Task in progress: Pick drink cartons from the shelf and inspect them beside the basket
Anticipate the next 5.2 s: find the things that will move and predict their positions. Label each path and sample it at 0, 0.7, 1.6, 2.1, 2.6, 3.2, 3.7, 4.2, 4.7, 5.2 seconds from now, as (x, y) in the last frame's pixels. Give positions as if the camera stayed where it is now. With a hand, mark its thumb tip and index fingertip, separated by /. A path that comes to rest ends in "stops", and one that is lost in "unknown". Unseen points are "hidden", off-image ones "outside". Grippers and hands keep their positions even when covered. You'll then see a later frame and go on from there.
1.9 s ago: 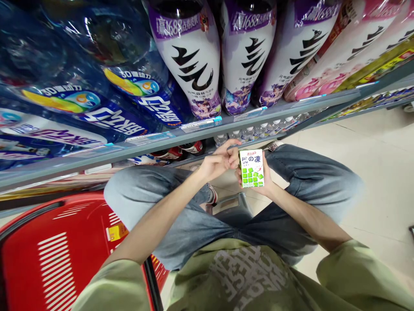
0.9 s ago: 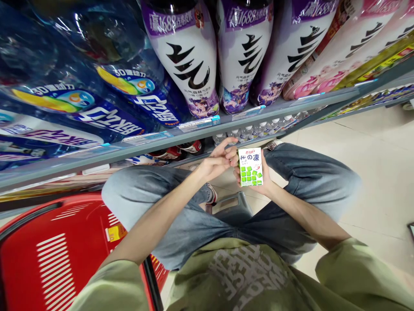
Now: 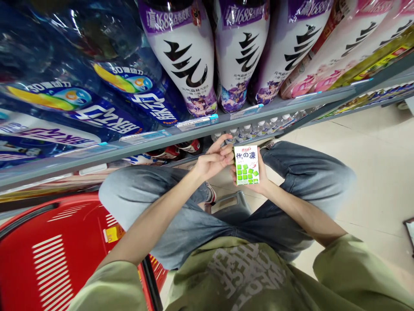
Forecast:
white and green drink carton: (246, 165) (246, 165) (245, 165) (241, 162) (235, 154) (232, 155) (230, 154) (231, 154) (231, 154) (236, 157)
left hand: (225, 161)/(231, 138) (224, 160)/(230, 139) (228, 160)/(233, 139) (247, 165)/(239, 150) (231, 143)/(234, 146) (225, 146)/(228, 146) (224, 148)/(226, 146) (224, 147)/(226, 147) (227, 146)/(223, 151) (237, 152)/(229, 153)
right hand: (255, 146)/(236, 160) (254, 147)/(237, 162) (254, 148)/(236, 157) (239, 156)/(238, 153) (242, 153)/(242, 152) (239, 160)/(240, 153) (237, 159)/(238, 154) stops

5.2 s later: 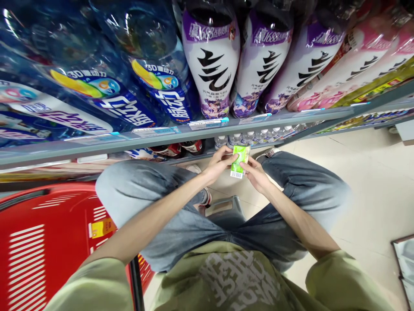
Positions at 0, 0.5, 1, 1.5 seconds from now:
white and green drink carton: (239, 161) (244, 156) (247, 157) (243, 165)
left hand: (241, 156)/(233, 156) (240, 156)/(233, 149) (240, 153)/(235, 146) (245, 162)/(246, 149)
right hand: (239, 164)/(239, 158) (251, 154)/(244, 155) (255, 150)/(242, 152) (241, 163)/(237, 176)

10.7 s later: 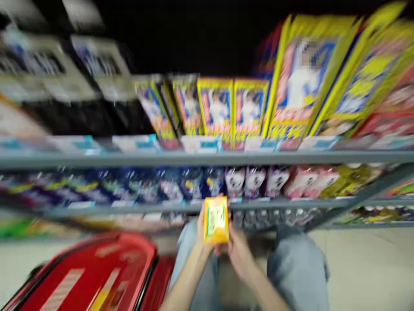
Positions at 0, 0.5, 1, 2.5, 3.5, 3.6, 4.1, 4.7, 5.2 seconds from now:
orange and yellow drink carton: hidden (232, 224) (234, 227) (253, 226) (244, 225) (243, 226) (238, 230) stops
right hand: (229, 224)/(215, 239) (237, 219)/(233, 226) (239, 220)/(230, 224) (256, 221)/(238, 228) (244, 225)/(241, 226) (239, 230)/(241, 226) (222, 246)/(241, 225) (223, 244)/(239, 225) (224, 244)/(240, 225)

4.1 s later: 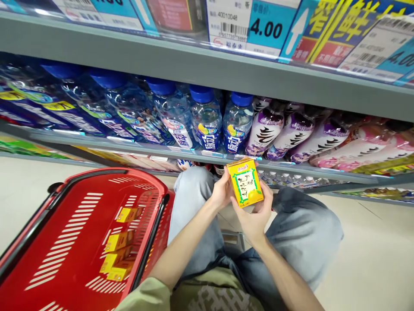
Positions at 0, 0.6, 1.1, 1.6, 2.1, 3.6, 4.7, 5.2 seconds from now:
orange and yellow drink carton: (245, 182) (245, 183) (246, 183) (249, 182) (255, 193) (271, 190) (263, 189) (259, 184)
left hand: (231, 165)/(249, 168) (233, 173)/(238, 171) (232, 175)/(238, 171) (231, 174)/(241, 173) (240, 207)/(248, 185) (253, 199)/(264, 187) (260, 211)/(269, 181) (257, 196)/(263, 173)
right hand: (234, 198)/(259, 183) (236, 196)/(259, 183) (237, 196)/(260, 183) (238, 198)/(262, 179) (238, 199)/(254, 183) (284, 183)/(261, 182) (274, 182)/(253, 177) (248, 188)/(257, 175)

